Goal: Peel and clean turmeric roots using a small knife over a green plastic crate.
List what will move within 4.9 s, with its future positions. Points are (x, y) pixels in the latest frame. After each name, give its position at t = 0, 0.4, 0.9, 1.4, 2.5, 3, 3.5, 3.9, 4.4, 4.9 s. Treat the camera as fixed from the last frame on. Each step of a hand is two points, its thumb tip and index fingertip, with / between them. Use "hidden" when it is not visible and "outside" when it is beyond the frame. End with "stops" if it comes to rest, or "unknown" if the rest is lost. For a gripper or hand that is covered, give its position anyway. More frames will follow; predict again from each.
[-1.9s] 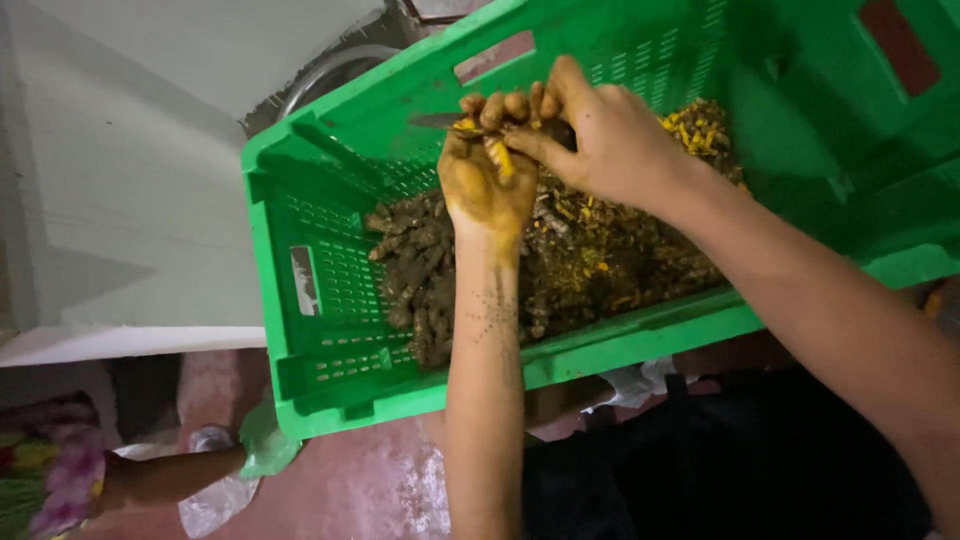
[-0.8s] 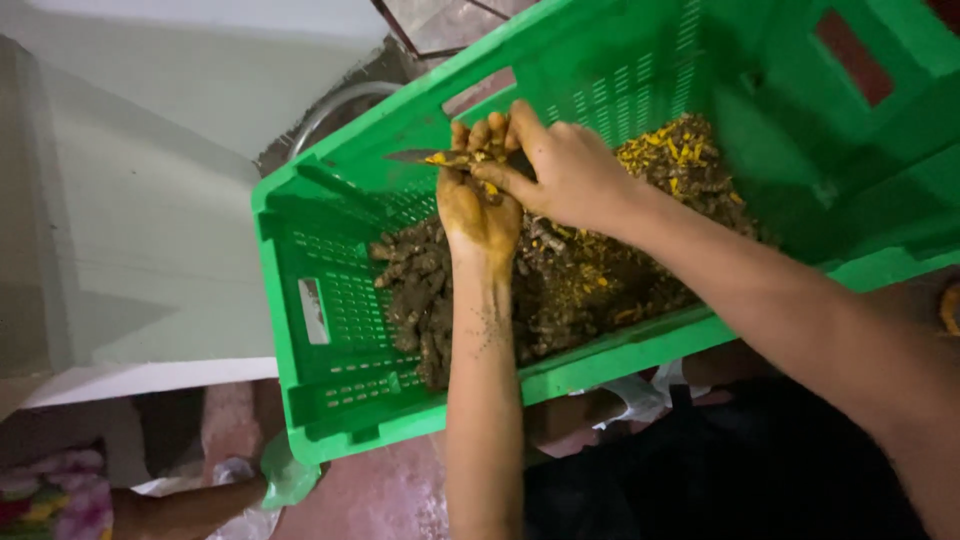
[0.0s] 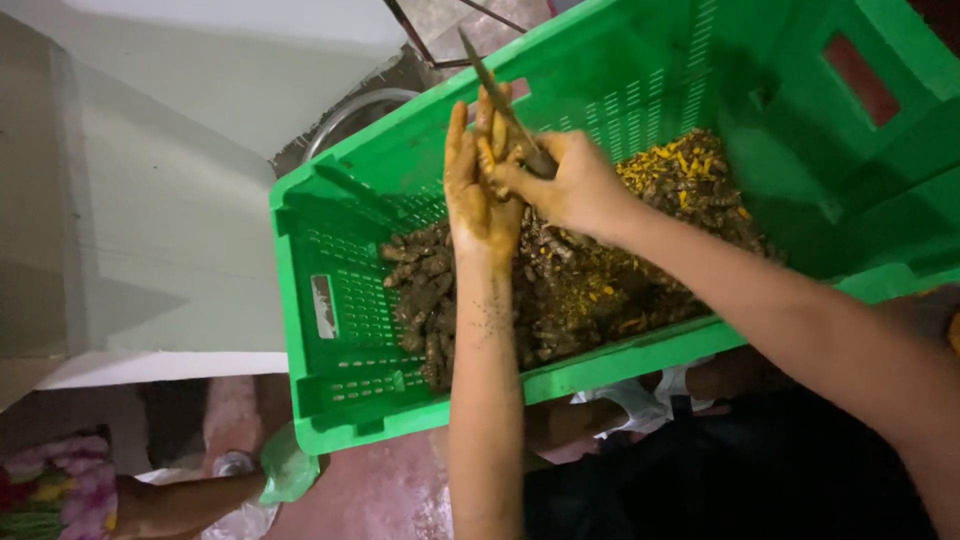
small knife: (522, 138) (528, 140) (481, 226) (487, 220) (481, 231) (487, 231) (487, 174) (488, 207) (483, 220) (487, 208)
turmeric root piece: (490, 153) (496, 150) (478, 176) (463, 180) (471, 192) (472, 196) (484, 198) (477, 179) (473, 190) (476, 177)
left hand: (472, 133)/(461, 106) (478, 119)/(497, 95) (450, 151)/(439, 118) (444, 147)/(436, 115) (454, 159)/(448, 143) (453, 159)/(449, 146) (469, 159)/(465, 148) (459, 157)/(459, 147) (457, 162)/(457, 156) (458, 159)/(465, 147)
right hand: (491, 181)/(513, 188) (489, 173)/(520, 186) (481, 227)/(492, 165) (489, 236)/(504, 174) (478, 244)/(517, 214) (480, 248)/(518, 218) (481, 199)/(519, 177) (479, 230)/(519, 212) (473, 231)/(513, 212) (482, 222)/(515, 198)

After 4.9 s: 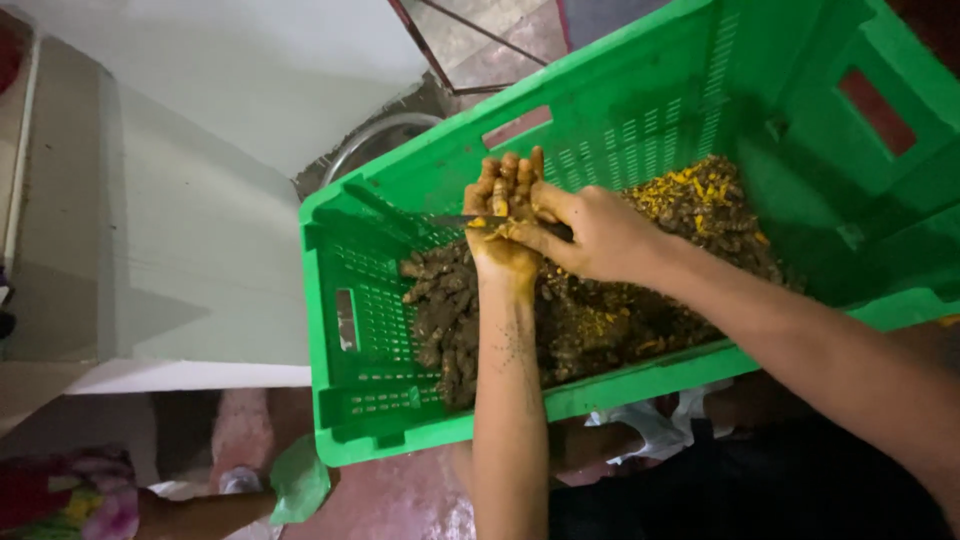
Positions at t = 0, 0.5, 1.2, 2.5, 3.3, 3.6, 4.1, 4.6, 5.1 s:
small knife: (514, 226) (532, 197) (529, 192) (600, 171) (583, 199) (570, 205) (506, 183) (505, 200) (507, 211)
turmeric root piece: (501, 198) (507, 210) (517, 214) hidden (577, 179) (551, 182) (506, 158) (502, 171) (498, 177)
left hand: (485, 180)/(492, 169) (494, 177)/(497, 163) (500, 177)/(498, 174) (550, 162)/(561, 154) (562, 166)/(561, 149) (539, 146)/(545, 129) (497, 141)/(502, 122) (483, 137)/(514, 119) (487, 155)/(500, 151)
right hand: (510, 240)/(542, 218) (519, 208)/(545, 196) (524, 212)/(535, 185) (568, 170)/(586, 183) (566, 214)/(572, 194) (556, 211)/(567, 189) (514, 209)/(532, 186) (521, 218)/(525, 195) (520, 220)/(530, 198)

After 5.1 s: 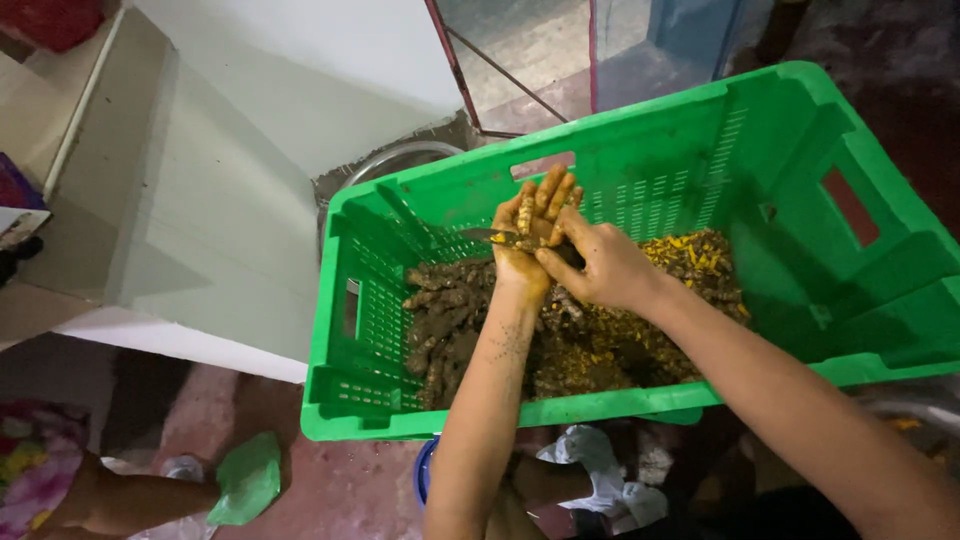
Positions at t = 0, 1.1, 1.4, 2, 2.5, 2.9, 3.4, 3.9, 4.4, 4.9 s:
small knife: (531, 243) (541, 227) (544, 202) (547, 214) (547, 201) (546, 204) (550, 206) (546, 212) (522, 230) (528, 231)
left hand: (518, 191)/(532, 190) (522, 198)/(539, 197) (521, 189)/(551, 182) (525, 191)/(547, 180) (512, 184)/(545, 181) (525, 191)/(555, 186) (524, 177)/(541, 162) (505, 177)/(512, 158) (508, 189)/(517, 180) (511, 198)/(517, 188)
right hand: (541, 254)/(554, 235) (540, 239)/(557, 227) (542, 223)/(560, 223) (536, 221)/(552, 218) (539, 217)/(557, 213) (548, 206)/(559, 206) (536, 220)/(562, 209) (539, 221)/(556, 214) (524, 241)/(535, 235) (530, 238)/(534, 235)

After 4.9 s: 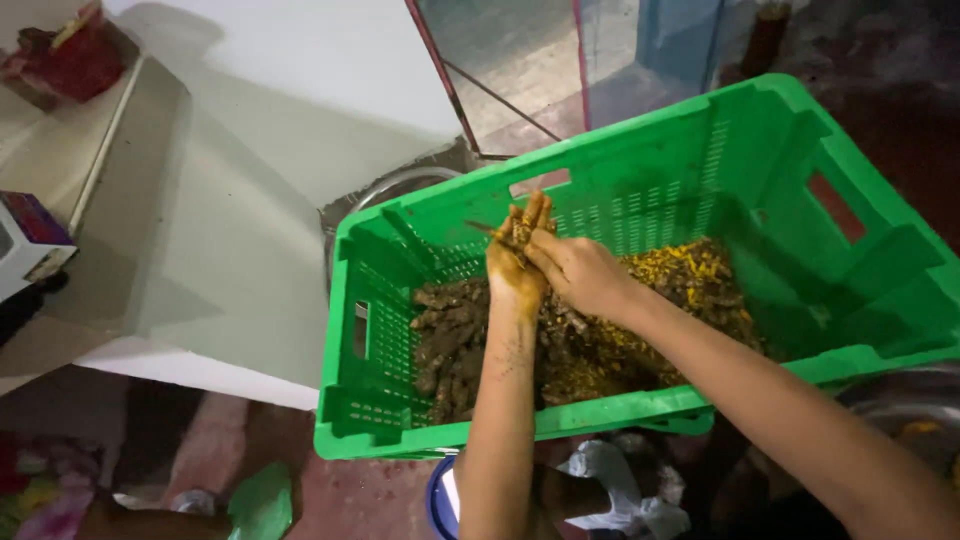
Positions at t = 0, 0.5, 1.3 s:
small knife: (525, 247) (533, 226) (537, 254)

